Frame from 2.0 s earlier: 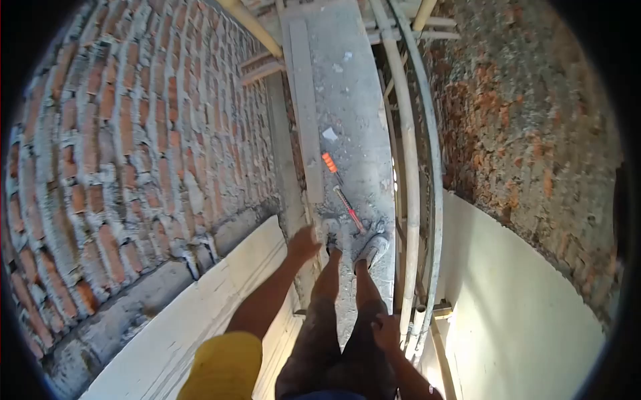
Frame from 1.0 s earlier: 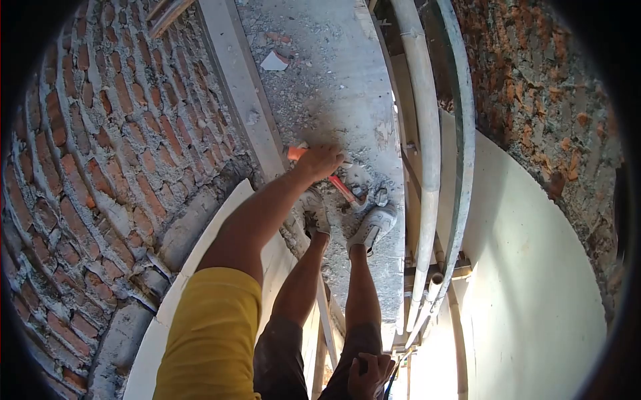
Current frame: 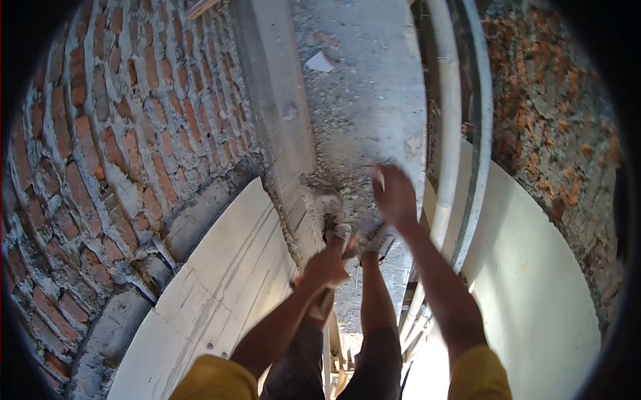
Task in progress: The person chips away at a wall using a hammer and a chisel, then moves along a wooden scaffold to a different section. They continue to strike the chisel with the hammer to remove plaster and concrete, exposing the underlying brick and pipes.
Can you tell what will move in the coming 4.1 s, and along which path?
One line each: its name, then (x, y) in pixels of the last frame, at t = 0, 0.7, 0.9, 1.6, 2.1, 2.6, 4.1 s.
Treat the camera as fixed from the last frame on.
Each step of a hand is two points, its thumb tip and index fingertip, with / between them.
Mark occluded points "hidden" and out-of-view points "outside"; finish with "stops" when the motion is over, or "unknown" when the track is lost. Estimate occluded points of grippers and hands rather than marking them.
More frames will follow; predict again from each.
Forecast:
red-handled claw hammer: (334, 272) (348, 258) (337, 254) (321, 263) (309, 263) (316, 262) hidden
chisel with orange grip: (322, 272) (331, 278) (323, 278) (314, 289) (305, 291) (310, 288) outside
white plaster chunk: (319, 63) (324, 81) (332, 79) (254, 188) hidden hidden hidden
left hand: (343, 272)/(340, 255) (364, 269)/(358, 263) (351, 265)/(345, 254) (332, 276)/(330, 264) (318, 272)/(315, 263) (327, 272)/(321, 263) outside
right hand: (377, 181)/(378, 169) (322, 77)/(308, 67) (334, 83)/(320, 71) (246, 199)/(250, 183) (234, 205)/(247, 182) (252, 187)/(258, 170) outside

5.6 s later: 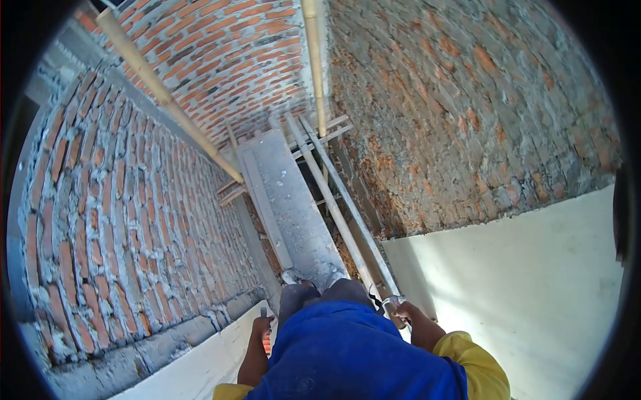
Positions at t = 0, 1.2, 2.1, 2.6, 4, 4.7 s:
red-handled claw hammer: (397, 314) (459, 116) (443, 119) (435, 174) (536, 174) (609, 186)
chisel with orange grip: (265, 330) (247, 225) (240, 191) hidden hidden hidden
left hand: (274, 317)/(270, 322) (263, 212)/(260, 217) (255, 180)/(255, 185) (261, 195)/(259, 193) (328, 162)/(324, 166) (335, 167)/(332, 171)
right hand: (390, 313)/(397, 316) (448, 128)/(452, 140) (436, 126)/(434, 142) (427, 180)/(415, 192) (516, 174)/(505, 181) (602, 184)/(583, 185)

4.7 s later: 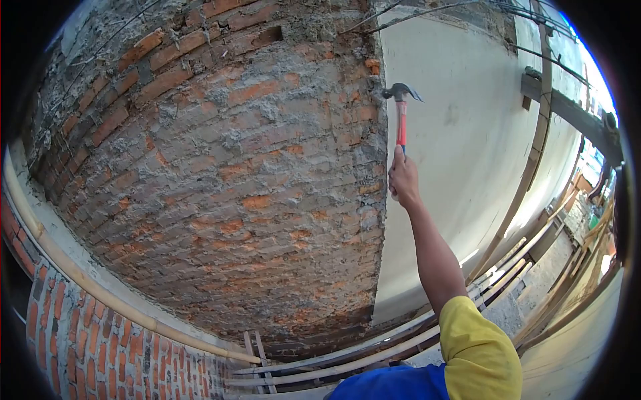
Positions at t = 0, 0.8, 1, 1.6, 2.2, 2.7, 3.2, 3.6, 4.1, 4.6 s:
red-handled claw hammer: (402, 135) (432, 184) (444, 255) (488, 260) (517, 227) (528, 224) (549, 176) (489, 152) (484, 157) (506, 146)
chisel with orange grip: hidden hidden hidden (385, 319) (429, 136) (416, 118) (415, 116) (414, 116) (412, 116) (415, 99)
left hand: (314, 368)/(317, 372) (348, 376)/(351, 379) (363, 385)/(366, 388) (379, 307)/(389, 316) (425, 122)/(431, 129) (404, 112)/(416, 113) (402, 110)/(413, 110) (402, 112)/(414, 110) (401, 111)/(413, 109) (404, 93)/(415, 91)
right hand: (400, 145)/(397, 167) (432, 200)/(432, 215) (449, 269)/(452, 279) (488, 275)/(487, 285) (520, 243)/(506, 239) (525, 232)/(514, 229) (543, 175)/(535, 168) (487, 159)/(485, 166) (482, 164)/(482, 168) (502, 147)/(497, 147)

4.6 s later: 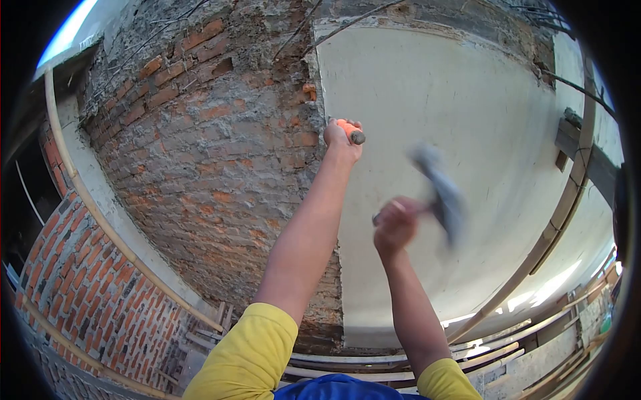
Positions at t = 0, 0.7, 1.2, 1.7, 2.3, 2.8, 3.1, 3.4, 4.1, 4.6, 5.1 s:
red-handled claw hammer: (416, 208) (396, 193) (515, 233) (446, 175) (457, 178) (385, 147) (468, 176) (382, 142) (423, 143) (430, 154) (424, 140)
chisel with orange grip: (346, 129) (345, 130) (351, 103) (350, 105) (353, 96) (351, 89) (348, 85) (338, 85) (350, 70) stops
left hand: (332, 121)/(343, 120) (331, 124)/(344, 122) (336, 97)/(345, 96) (337, 100)/(344, 99) (336, 86)/(346, 87) (340, 81)/(345, 82) (334, 80)/(341, 79) (331, 80)/(337, 80) (337, 66)/(343, 62) stops
right hand: (399, 207)/(400, 206) (388, 198)/(392, 203) (506, 218)/(491, 209) (422, 173)/(419, 178) (431, 179)/(429, 186) (379, 155)/(384, 158) (442, 153)/(429, 161) (376, 153)/(382, 161) (401, 139)/(399, 146) (400, 140)/(400, 145) (401, 135)/(394, 142)

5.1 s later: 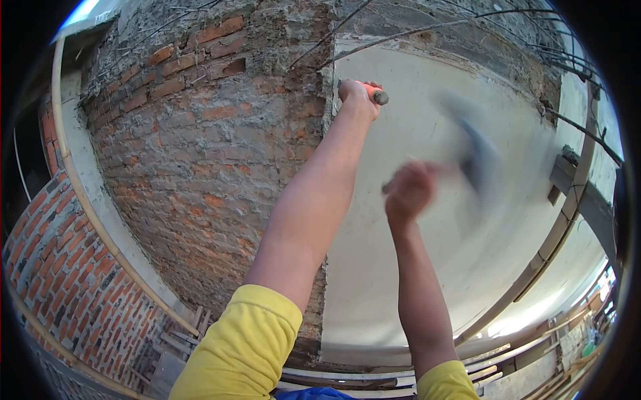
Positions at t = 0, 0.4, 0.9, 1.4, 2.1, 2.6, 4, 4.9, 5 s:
red-handled claw hammer: (436, 171) (443, 196) (460, 203) (465, 204) (398, 172) (461, 213) (424, 327) (361, 258) (366, 257)
chisel with orange grip: (366, 91) (360, 112) (362, 89) (359, 86) (343, 94) (359, 92) (339, 263) (331, 201) (332, 206)
left hand: (353, 84)/(359, 83) (347, 93)/(360, 100) (352, 82)/(357, 79) (351, 79)/(354, 77) (333, 85)/(338, 85) (346, 77)/(356, 80) (332, 249)/(339, 255) (321, 193)/(331, 194) (321, 195)/(331, 196)
right hand: (414, 164)/(407, 170) (422, 195)/(421, 201) (444, 184)/(440, 179) (446, 174)/(437, 175) (389, 177)/(392, 186) (443, 210)/(438, 214) (414, 330)/(413, 326) (360, 262)/(363, 270) (359, 262)/(363, 269)

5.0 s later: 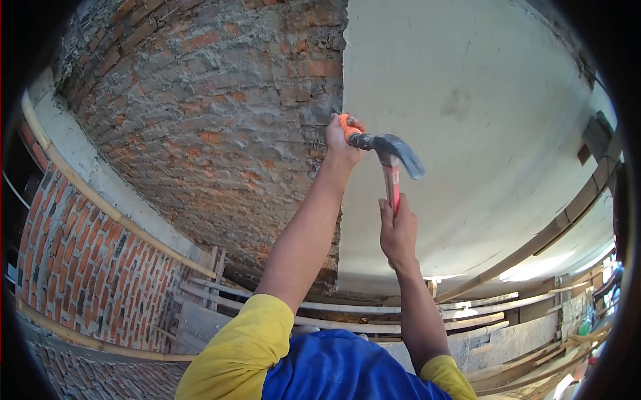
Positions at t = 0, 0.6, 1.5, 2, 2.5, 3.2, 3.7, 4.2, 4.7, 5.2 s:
red-handled claw hammer: (393, 192) (403, 211) (399, 315) (402, 335) (396, 340) (422, 312) (404, 278) (406, 279) (376, 267) (380, 265)
chisel with orange grip: (347, 128) (345, 124) (313, 256) (274, 330) (289, 338) (309, 313) (346, 233) (349, 210) (346, 207) (342, 222)
left hand: (332, 116)/(345, 117) (331, 115)/(342, 116) (308, 244)/(313, 250) (275, 319)/(276, 323) (289, 328)/(290, 333) (306, 302)/(310, 308) (344, 220)/(349, 226) (347, 196)/(353, 202) (345, 195)/(349, 201) (341, 208)/(345, 214)
right hand: (385, 198)/(389, 207) (390, 217)/(394, 217) (394, 323)/(397, 327) (396, 340)/(397, 340) (395, 349)/(398, 348) (417, 321)/(420, 322) (393, 280)/(397, 278) (380, 264)/(386, 267) (362, 256)/(370, 257) (369, 266)/(374, 263)

